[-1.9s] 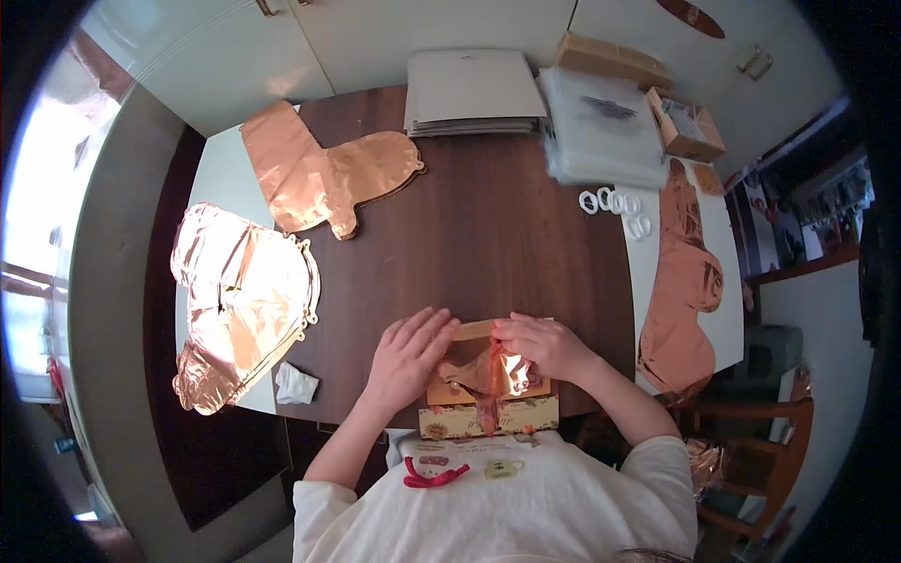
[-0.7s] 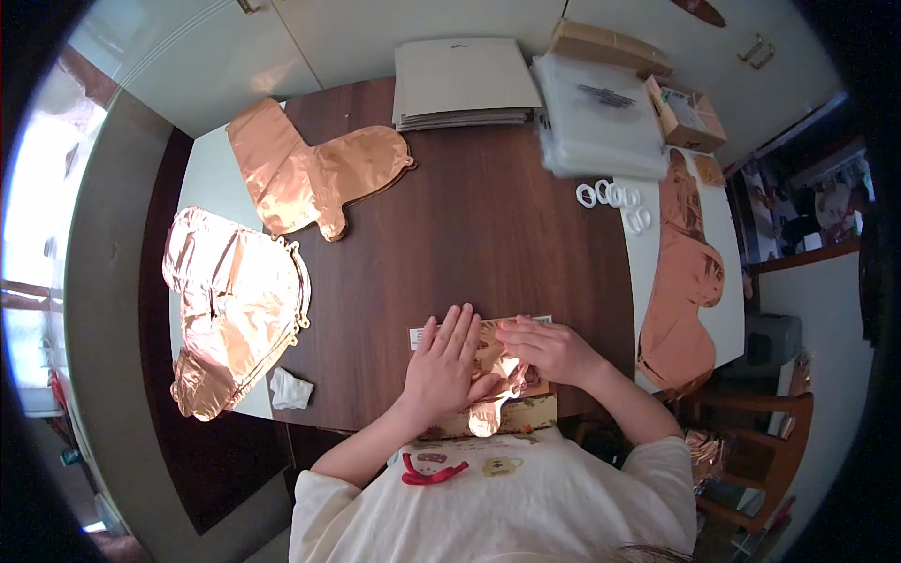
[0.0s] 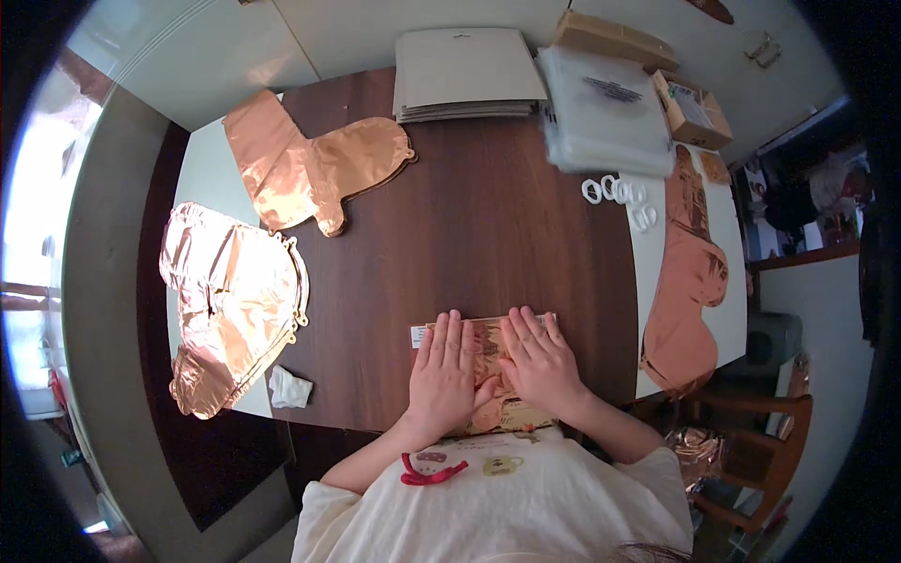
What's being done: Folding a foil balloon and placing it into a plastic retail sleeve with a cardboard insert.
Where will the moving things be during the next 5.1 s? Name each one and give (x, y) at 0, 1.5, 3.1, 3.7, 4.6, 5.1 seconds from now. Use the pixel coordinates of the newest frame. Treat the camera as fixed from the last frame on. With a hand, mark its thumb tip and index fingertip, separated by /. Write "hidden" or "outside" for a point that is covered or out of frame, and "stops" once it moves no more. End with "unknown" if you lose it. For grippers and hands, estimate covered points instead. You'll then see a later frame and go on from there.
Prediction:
folded rose-gold foil balloon: (486, 363) (477, 353) (485, 339) stops
printed cardboard insert: (490, 391) (482, 380) (484, 368) stops
left hand: (495, 377)/(464, 322) (488, 340)/(508, 302) (485, 373)/(511, 296) (481, 378)/(496, 281) (452, 362)/(417, 292) (489, 344)/(496, 295)
right hand: (502, 363)/(505, 320) (485, 395)/(490, 362) (485, 422)/(491, 387) (490, 347)/(501, 305) (490, 362)/(520, 292) (492, 388)/(506, 327)

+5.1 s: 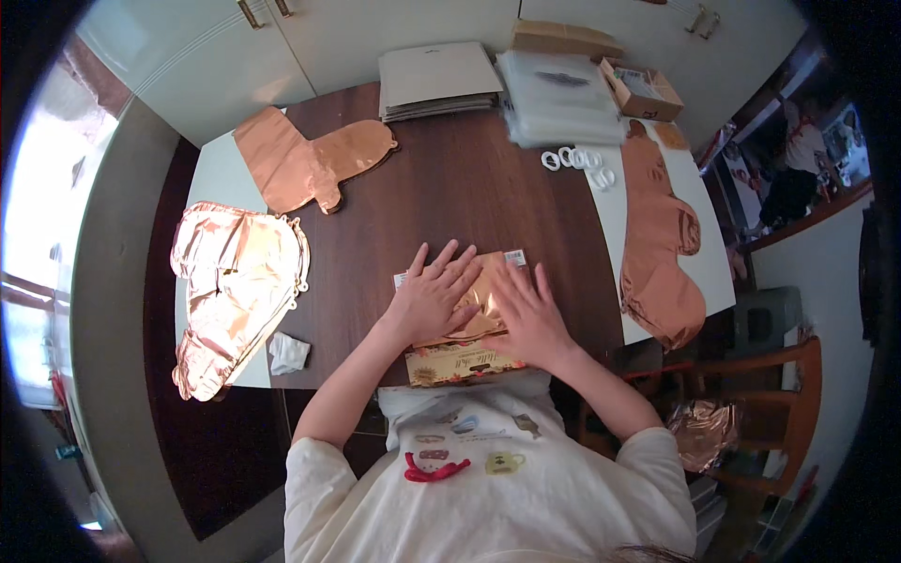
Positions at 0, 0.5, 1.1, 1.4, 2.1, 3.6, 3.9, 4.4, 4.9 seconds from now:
folded rose-gold foil balloon: (465, 298) (464, 298) (467, 304) (466, 301) (448, 350) (457, 296) stops
printed cardboard insert: (469, 324) (470, 324) (590, 370) (654, 269) (514, 280) (469, 296) stops
left hand: (474, 305)/(476, 258) (477, 306)/(482, 260) (477, 308)/(482, 265) (494, 358)/(486, 296) (402, 389)/(410, 367) (428, 295)/(434, 283) (435, 299)/(424, 252) (464, 340)/(466, 268) (444, 350)/(444, 256)
right hand: (481, 350)/(488, 285) (492, 384)/(485, 373) (651, 379)/(657, 379) (690, 311)/(696, 312) (563, 270)/(571, 250) (488, 316)/(490, 255) (489, 317)/(490, 254) (488, 334)/(490, 258) (493, 347)/(494, 255)

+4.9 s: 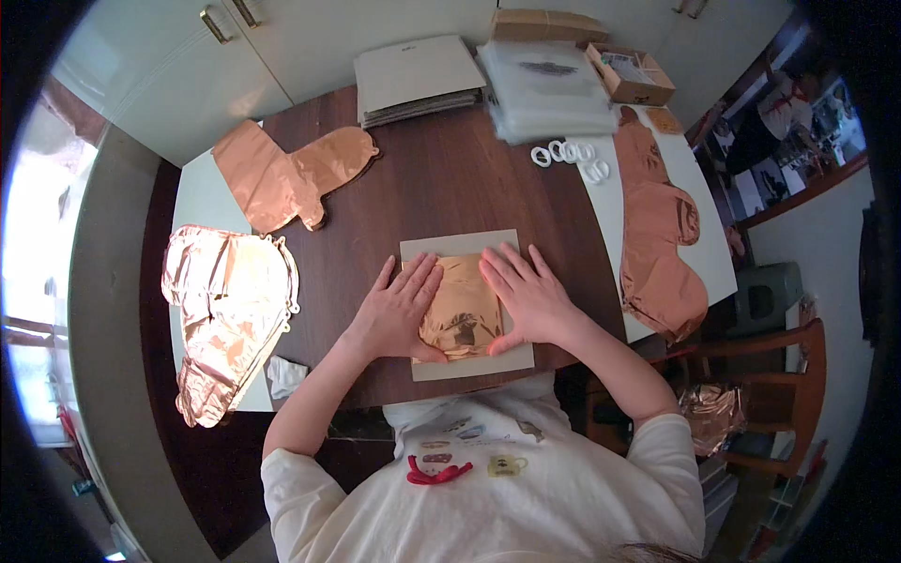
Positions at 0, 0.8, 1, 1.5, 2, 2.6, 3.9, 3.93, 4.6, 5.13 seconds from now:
folded rose-gold foil balloon: (456, 307) (446, 343) (437, 354) (426, 367) (416, 382) (398, 374) (402, 349) (408, 350) (426, 358) (427, 355)
printed cardboard insert: (465, 304) (456, 330) (446, 341) (435, 354) (423, 367) (404, 356) (398, 335) (403, 336) (424, 346) (430, 337)
clear plastic sleeve: hidden hidden hidden hidden (546, 82) (492, 149) (487, 240) (482, 240) (460, 258) (445, 290)
left hand: (443, 359)/(436, 264) (427, 392)/(396, 346) (430, 416)/(418, 411) (420, 391)/(427, 379) (415, 408)/(419, 392) (404, 404)/(401, 383) (411, 373)/(432, 383) (414, 373)/(435, 384) (427, 380)/(442, 372) (439, 377)/(454, 373)
right hand: (494, 352)/(489, 259) (513, 362)/(454, 284) (508, 363)/(432, 299) (480, 308)/(428, 247) (545, 102)/(543, 92) (499, 160)/(504, 162) (462, 278)/(462, 273) (459, 278)/(460, 274) (439, 305)/(443, 304) (435, 342)/(436, 338)

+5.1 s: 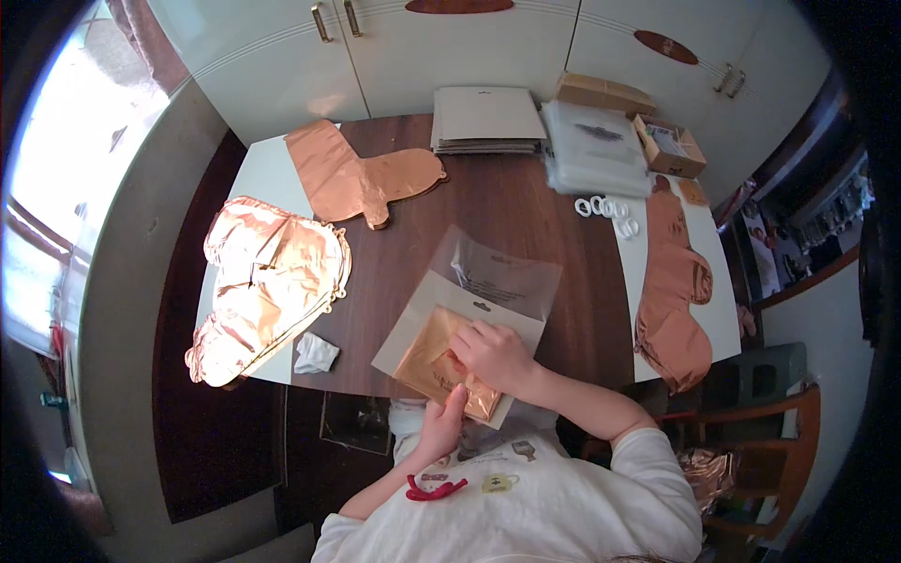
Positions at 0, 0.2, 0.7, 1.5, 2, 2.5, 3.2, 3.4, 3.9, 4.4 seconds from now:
folded rose-gold foil balloon: (450, 366) (450, 376) (455, 375) (469, 355) (470, 355) (466, 347) (468, 338) (469, 327) (472, 315) (467, 331)
printed cardboard insert: (458, 349) (457, 360) (464, 360) (471, 344) (470, 344) (463, 337) (463, 329) (465, 320) (469, 312) (473, 335)
clear plastic sleeve: (481, 307) (476, 321) (477, 327) (469, 339) (466, 340) (462, 341) (462, 335) (465, 327) (471, 324) (478, 344)
white ribbon coil: hidden hidden hidden hidden hidden hidden hidden hidden (615, 213) (625, 195)
left hand: (458, 387)/(471, 388) (452, 400)/(468, 404) (448, 405)/(454, 404) (445, 399)/(453, 404) (431, 403)/(459, 401) (440, 404)/(460, 406) (434, 379)/(438, 356) (438, 366)/(453, 344) (418, 345)/(432, 310) (418, 327)/(432, 308)
right hand: (463, 352)/(465, 348) (461, 360)/(463, 356) (461, 371)/(463, 367) (457, 387)/(458, 382) (466, 408)/(458, 382) (466, 395)/(461, 370) (499, 380)/(495, 363) (501, 368)/(494, 357) (618, 213)/(619, 209) (625, 196)/(623, 196)

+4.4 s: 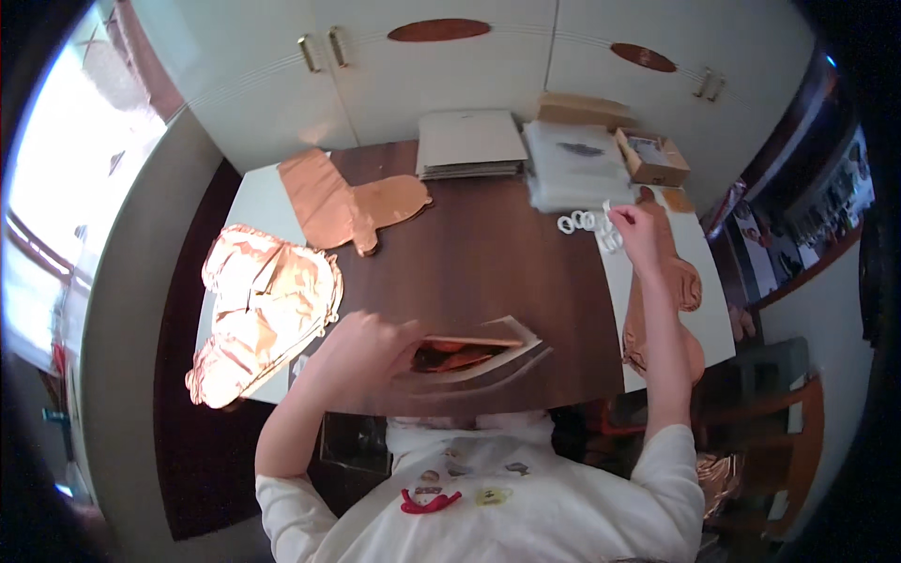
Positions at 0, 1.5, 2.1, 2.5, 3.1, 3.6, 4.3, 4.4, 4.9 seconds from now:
printed cardboard insert: (459, 355) (447, 339) (449, 331) stops
clear plastic sleeve: (465, 363) (448, 346) (449, 337) stops
left hand: (407, 349)/(419, 331) (453, 393)/(443, 350) (447, 381)/(441, 329) (448, 382)/(442, 333) (436, 401)/(426, 354) (436, 395)/(424, 348) (445, 383)/(439, 333) stops
right hand: (609, 212)/(607, 212) (509, 376)/(504, 365) (513, 267)/(510, 250) (512, 190)/(515, 189) (655, 172)/(661, 150) (645, 179)/(641, 166) (490, 209)/(493, 201) (489, 210)/(490, 200) (499, 208)/(496, 190)

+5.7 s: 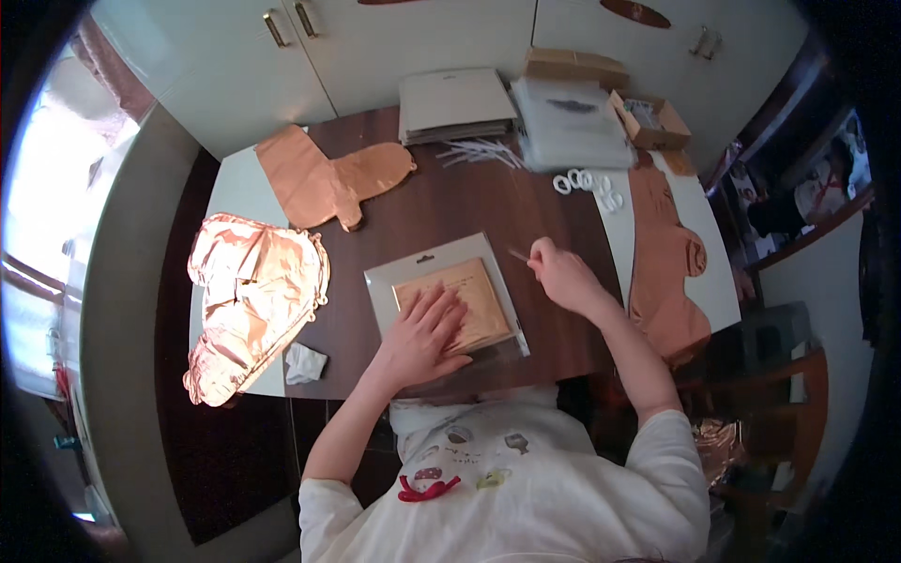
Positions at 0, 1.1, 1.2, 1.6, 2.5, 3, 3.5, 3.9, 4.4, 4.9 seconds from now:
folded rose-gold foil balloon: (450, 308) (460, 307) (460, 307) (463, 306) (453, 316) (456, 306) (456, 306) (456, 306) (456, 306) (472, 323)
printed cardboard insert: (443, 300) (454, 301) (453, 301) (455, 299) (442, 306) (449, 299) (449, 299) (449, 299) (449, 299) (462, 316)
clear plastic sleeve: (445, 305) (458, 310) (457, 310) (457, 306) (444, 313) (451, 305) (451, 305) (451, 305) (451, 305) (463, 322)
left hand: (468, 356)/(462, 301) (483, 354)/(493, 322) (484, 354)/(493, 322) (483, 359)/(493, 328) (441, 367)/(446, 330) (450, 336)/(461, 308) (451, 336)/(464, 308) (450, 339)/(464, 311) (446, 369)/(461, 337) (426, 415)/(432, 376)
right hand: (531, 262)/(539, 256) (516, 381)/(519, 335) (518, 383)/(519, 334) (507, 356)/(510, 312) (523, 336)/(509, 323) (466, 373)/(452, 356) (431, 382)/(434, 375) (438, 380)/(442, 378) (666, 325)/(661, 324) (546, 393)/(541, 349)

